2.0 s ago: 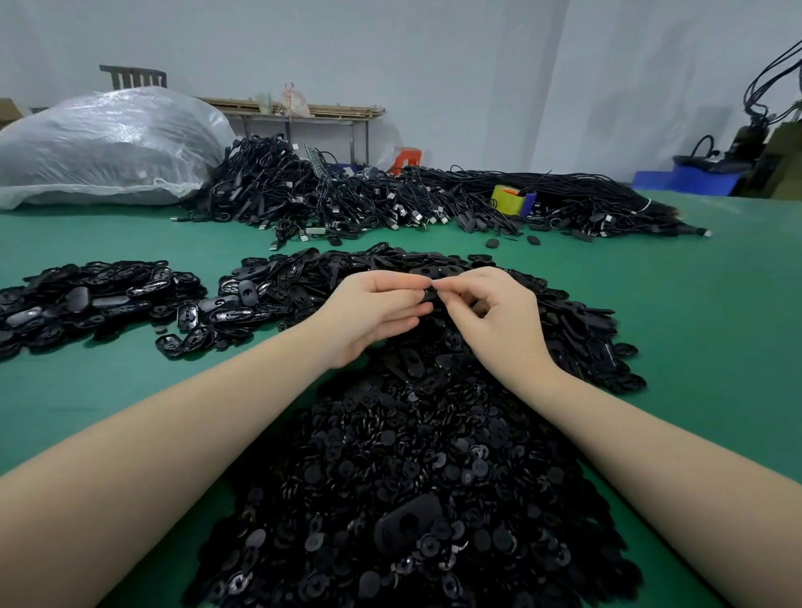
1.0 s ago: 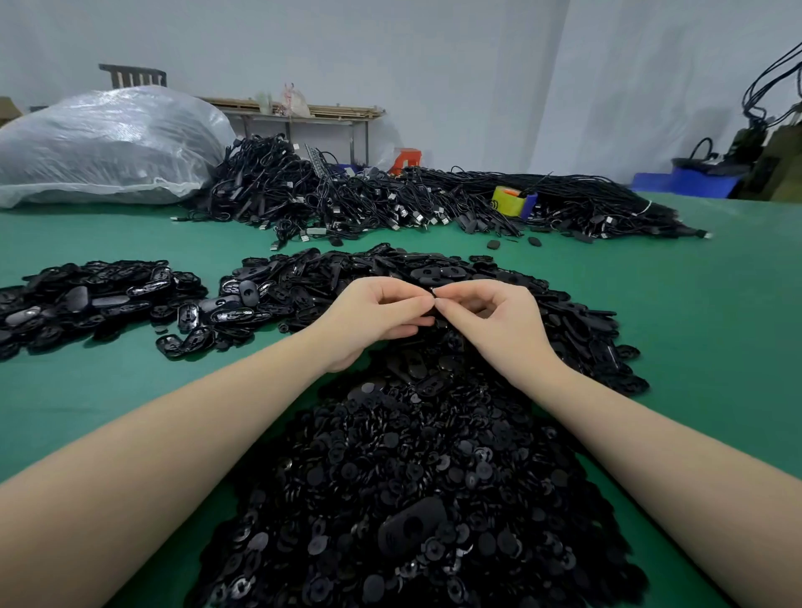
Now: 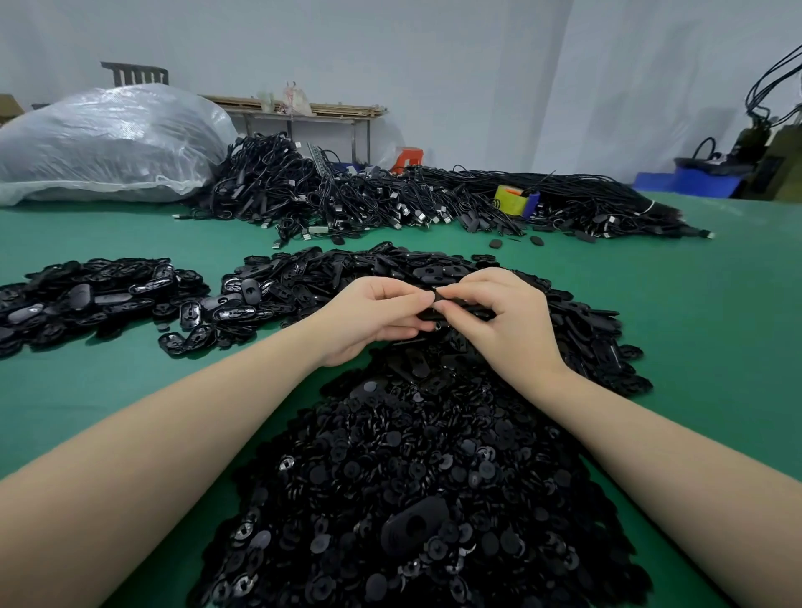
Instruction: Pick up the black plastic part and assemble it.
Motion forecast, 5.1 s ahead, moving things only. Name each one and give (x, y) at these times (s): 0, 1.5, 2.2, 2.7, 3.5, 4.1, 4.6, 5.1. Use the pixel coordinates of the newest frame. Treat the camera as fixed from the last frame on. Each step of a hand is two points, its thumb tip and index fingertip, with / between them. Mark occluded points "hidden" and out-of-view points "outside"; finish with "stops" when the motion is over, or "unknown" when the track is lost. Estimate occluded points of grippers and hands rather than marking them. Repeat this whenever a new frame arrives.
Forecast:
left hand: (431, 298)/(439, 302) (431, 297)/(442, 303) (431, 294)/(443, 302) (426, 298)/(433, 286) stops

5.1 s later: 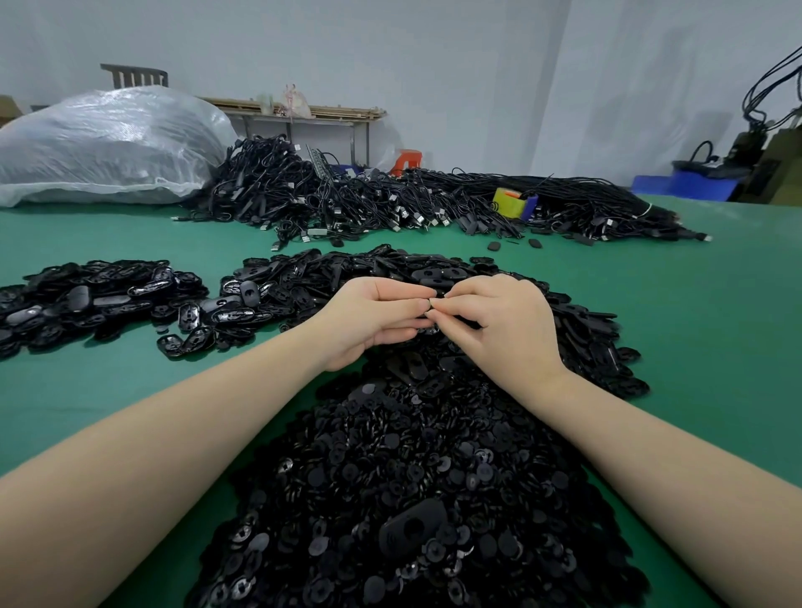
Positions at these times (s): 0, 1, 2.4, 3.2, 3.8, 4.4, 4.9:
left hand: (429, 302)/(437, 291) (427, 305)/(439, 293) (426, 308)/(438, 290) (429, 312)/(441, 296) (431, 310)/(442, 295) (433, 311)/(439, 304) (431, 317)/(440, 309)

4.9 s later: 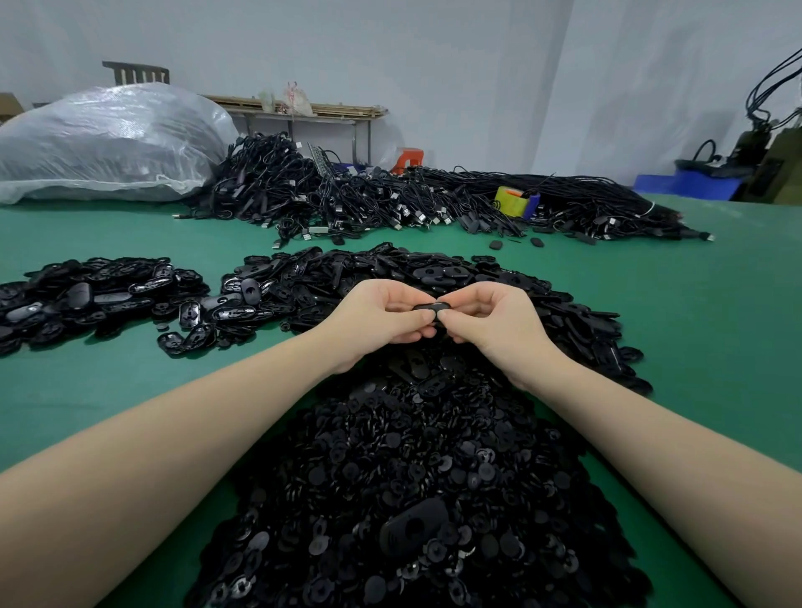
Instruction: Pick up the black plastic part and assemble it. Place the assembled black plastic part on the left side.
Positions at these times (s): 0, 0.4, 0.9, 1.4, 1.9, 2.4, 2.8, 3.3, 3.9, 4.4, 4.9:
black oval plastic shell: (434, 310) (435, 305) (427, 304) (428, 306) (434, 308) (436, 308) (436, 309) (433, 310) (307, 197) hidden hidden
left hand: (433, 316)/(442, 308) (432, 309)/(441, 303) (430, 308)/(437, 300) (427, 309)/(437, 302) (429, 310)/(439, 301) (431, 310)/(443, 301) (432, 311)/(445, 301) (435, 313)/(444, 306) (298, 210)/(298, 191) (289, 233)/(299, 227) (372, 294)/(367, 280)
right hand: (440, 317)/(440, 307) (437, 315)/(439, 295) (430, 313)/(429, 303) (433, 309)/(427, 301) (438, 310)/(438, 300) (440, 312)/(439, 300) (441, 315)/(438, 302) (438, 316)/(436, 303) (475, 278)/(466, 275) (478, 300)/(456, 294) (466, 294)/(448, 284)

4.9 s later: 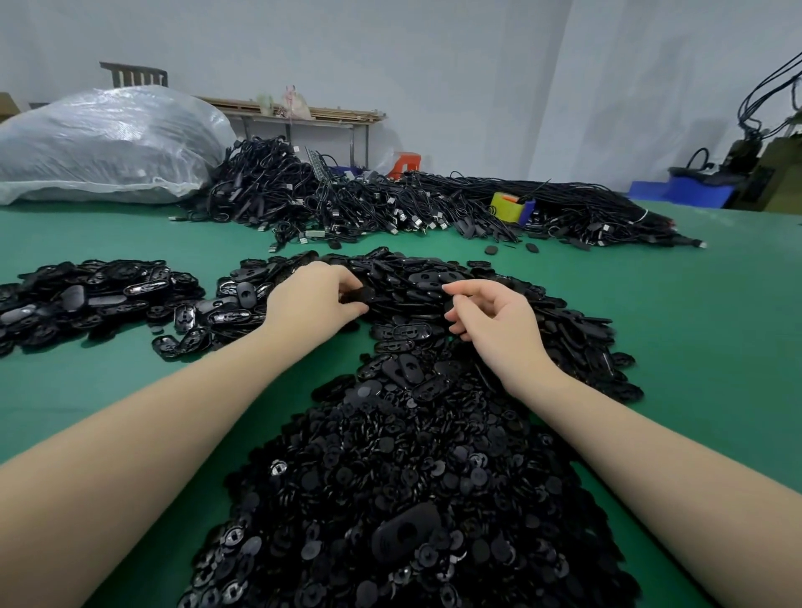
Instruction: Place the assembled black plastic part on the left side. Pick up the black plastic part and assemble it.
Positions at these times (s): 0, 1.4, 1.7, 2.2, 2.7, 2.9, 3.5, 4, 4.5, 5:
black oval plastic shell: (357, 296) (428, 302) (428, 302) (422, 285) (423, 292) (423, 292) (421, 291) (420, 291) (420, 294) (427, 313)
small black round button: hidden hidden hidden hidden hidden hidden hidden (414, 369) (455, 287) (432, 305)
left hand: (367, 298)/(363, 285) (419, 298)/(427, 294) (422, 300)/(427, 296) (410, 289)/(416, 274) (413, 294)/(420, 280) (411, 295)/(418, 280) (410, 293)/(417, 279) (410, 293)/(417, 277) (409, 299)/(418, 282) (427, 300)/(439, 301)
right hand: (461, 299)/(443, 289) (434, 299)/(439, 299) (433, 302)/(436, 292) (392, 363)/(401, 360) (395, 384)/(389, 359) (397, 388)/(394, 361) (417, 365)/(419, 356) (411, 370)/(411, 363) (458, 296)/(455, 282) (439, 306)/(433, 300)

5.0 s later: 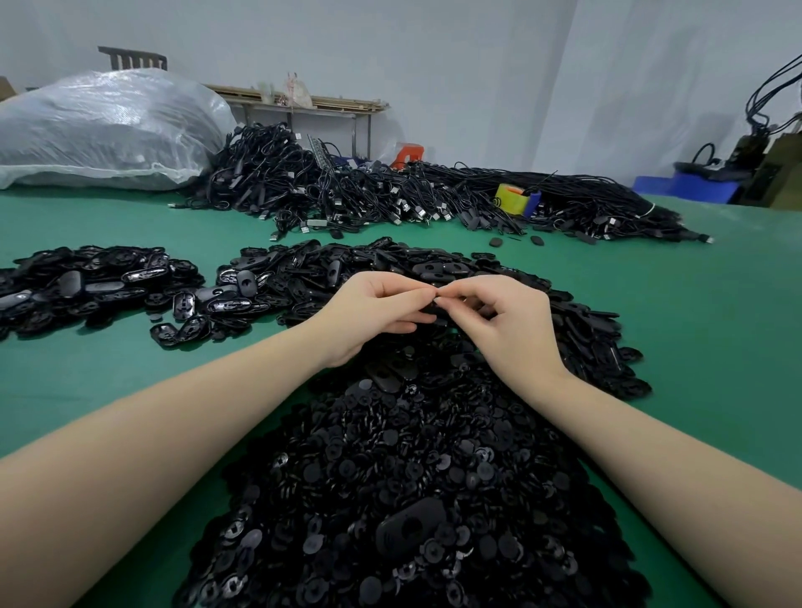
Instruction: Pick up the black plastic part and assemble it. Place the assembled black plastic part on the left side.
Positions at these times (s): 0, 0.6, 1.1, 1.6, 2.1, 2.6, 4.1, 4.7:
left hand: (432, 290)/(445, 292) (437, 297)/(443, 298) (433, 293)/(444, 295) (431, 300)/(438, 289) (429, 301)/(438, 292) (426, 295)/(438, 286) (431, 309)/(444, 295) (419, 297)/(427, 281)

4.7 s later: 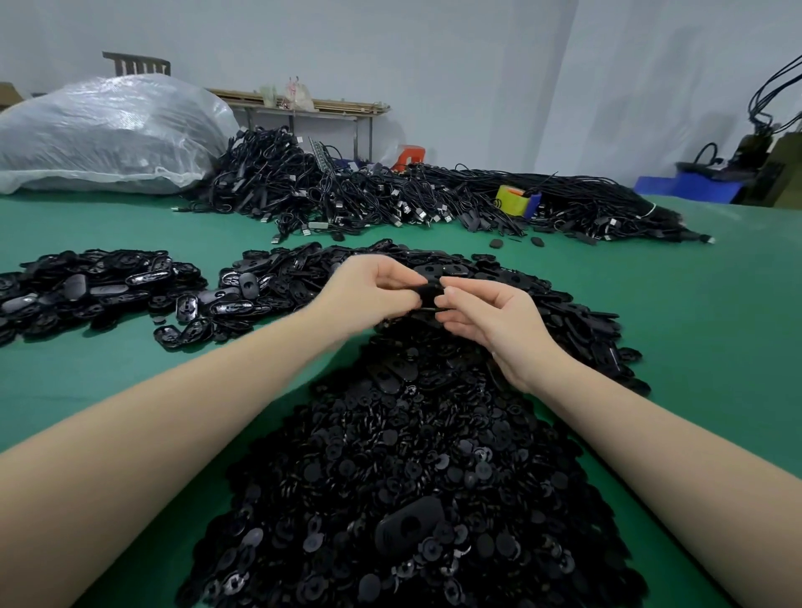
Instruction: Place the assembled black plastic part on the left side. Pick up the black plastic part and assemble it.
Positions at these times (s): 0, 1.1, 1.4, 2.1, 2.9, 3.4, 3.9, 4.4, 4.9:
black oval plastic shell: hidden (407, 309) (431, 291) (425, 284) (404, 267) (428, 283) (432, 279) (429, 286) (419, 291)
small black round button: hidden hidden hidden (409, 348) (460, 275) (451, 284) (458, 279) (446, 286) (435, 290)
left hand: (418, 299)/(427, 283) (405, 321)/(404, 300) (427, 279)/(427, 285) (424, 292)/(432, 276) (406, 267)/(407, 255) (425, 288)/(431, 274) (424, 283)/(428, 269) (418, 291)/(427, 274) (420, 298)/(433, 271)
right hand: (446, 292)/(439, 282) (450, 287)/(437, 285) (442, 296)/(434, 296) (409, 349)/(407, 347) (462, 278)/(462, 269) (453, 290)/(454, 275) (461, 284)/(459, 273) (448, 294)/(445, 273) (445, 294)/(437, 284)

